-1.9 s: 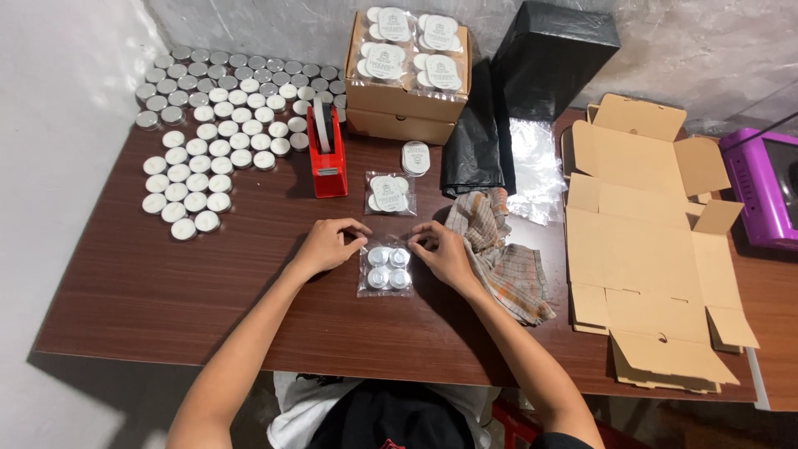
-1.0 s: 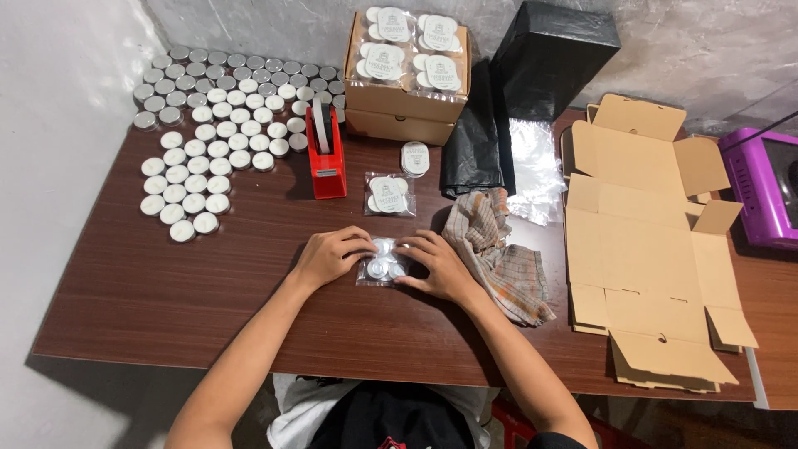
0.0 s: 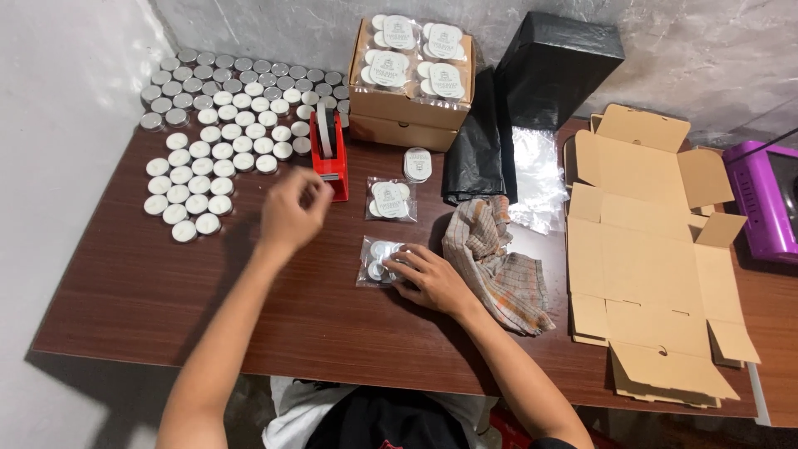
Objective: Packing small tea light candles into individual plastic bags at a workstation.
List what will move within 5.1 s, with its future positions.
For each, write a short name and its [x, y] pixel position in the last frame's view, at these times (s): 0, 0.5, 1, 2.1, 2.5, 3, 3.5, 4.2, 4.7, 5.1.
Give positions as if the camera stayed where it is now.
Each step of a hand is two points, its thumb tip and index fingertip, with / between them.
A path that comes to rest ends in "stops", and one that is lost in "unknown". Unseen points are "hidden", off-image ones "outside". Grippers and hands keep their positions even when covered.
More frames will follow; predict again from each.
left hand: [333, 189]/[328, 192] [322, 158]/[320, 170] [327, 172]/[331, 165] [322, 155]/[319, 158] [324, 154]/[321, 158] [327, 163]/[314, 157] [329, 163]/[308, 160] [338, 190]/[322, 177] [336, 192]/[338, 180] [361, 221]/[356, 180]
right hand: [394, 280]/[386, 265] [392, 280]/[388, 258] [391, 279]/[388, 257] [392, 279]/[390, 257] [393, 279]/[390, 258] [392, 280]/[390, 258] [392, 280]/[390, 258] [393, 278]/[390, 257] [394, 280]/[391, 256] [396, 279]/[397, 242]

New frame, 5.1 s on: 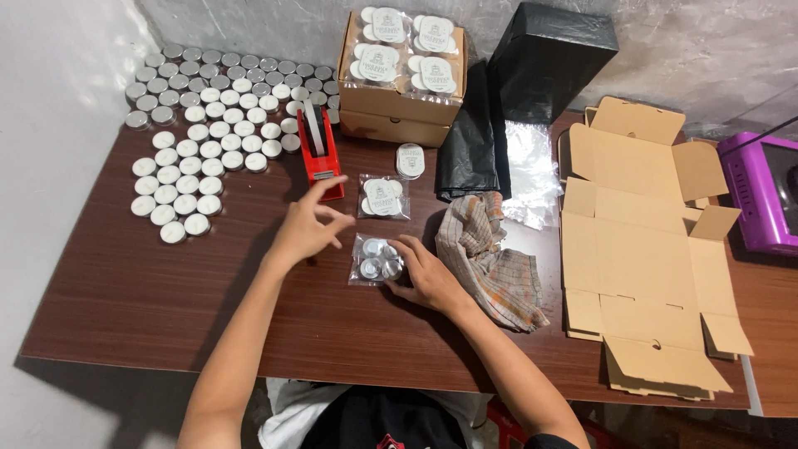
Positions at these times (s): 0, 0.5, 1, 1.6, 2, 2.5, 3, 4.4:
clear bag of four tea lights: [375, 261] [375, 261] [375, 260] [375, 259] [377, 259] [380, 259] [377, 258] [391, 246]
left hand: [350, 219]/[345, 178] [378, 236]/[366, 228] [382, 234]/[367, 223] [374, 256]/[362, 227] [374, 269]/[376, 245] [370, 280]/[372, 249] [367, 257]/[368, 228] [374, 254]/[382, 235]
right hand: [388, 277]/[388, 240] [387, 279]/[384, 249] [388, 278]/[385, 262] [384, 278]/[386, 262] [388, 278]/[385, 258] [386, 281]/[381, 277] [389, 277]/[388, 255] [405, 260]/[403, 242]

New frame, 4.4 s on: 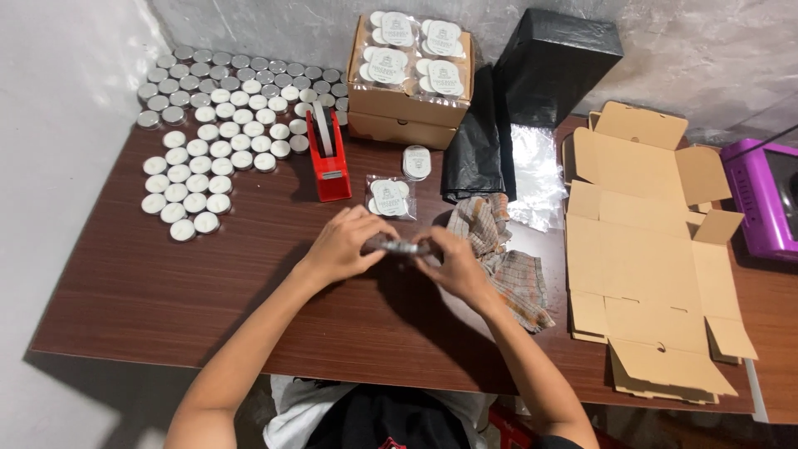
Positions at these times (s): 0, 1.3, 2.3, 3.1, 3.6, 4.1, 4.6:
clear bag of four tea lights: [399, 247] [386, 196] stops
white tea light candle: [218, 203] [218, 203] [296, 207] [306, 204] stops
empty clear plastic bag: hidden hidden [534, 160] [547, 161] [545, 164] [543, 163] [577, 131]
left hand: [382, 254]/[391, 236] [326, 179]/[318, 185] [310, 209]/[299, 194] [320, 209]/[303, 195] stops
right hand: [413, 261]/[412, 243] [400, 220]/[398, 199] [529, 175]/[542, 162] [579, 173]/[581, 171] [551, 177]/[574, 169] [569, 168]/[568, 166] [588, 155]/[582, 151]

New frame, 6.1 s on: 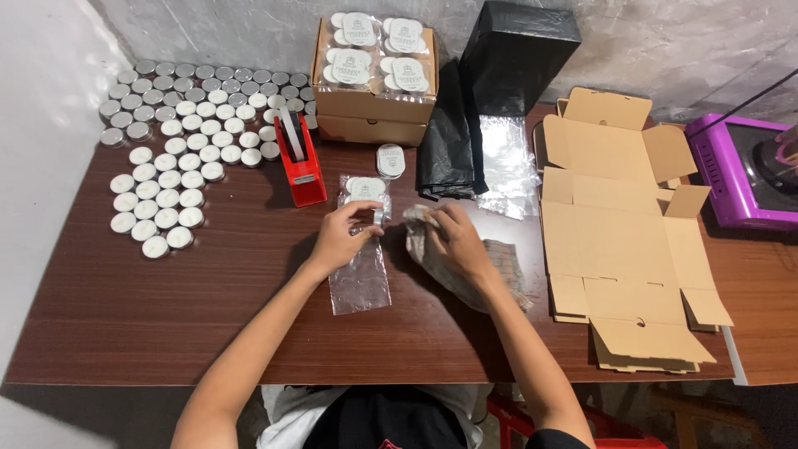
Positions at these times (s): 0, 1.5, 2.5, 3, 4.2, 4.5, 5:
white tea light candle: [378, 217] [391, 235] stops
gray and orange plaid cloth: [459, 259] [443, 267] stops
left hand: [386, 231]/[381, 207] [397, 244]/[392, 220] stops
right hand: [427, 225]/[426, 216] [406, 232]/[397, 220] [401, 233]/[397, 225] stops

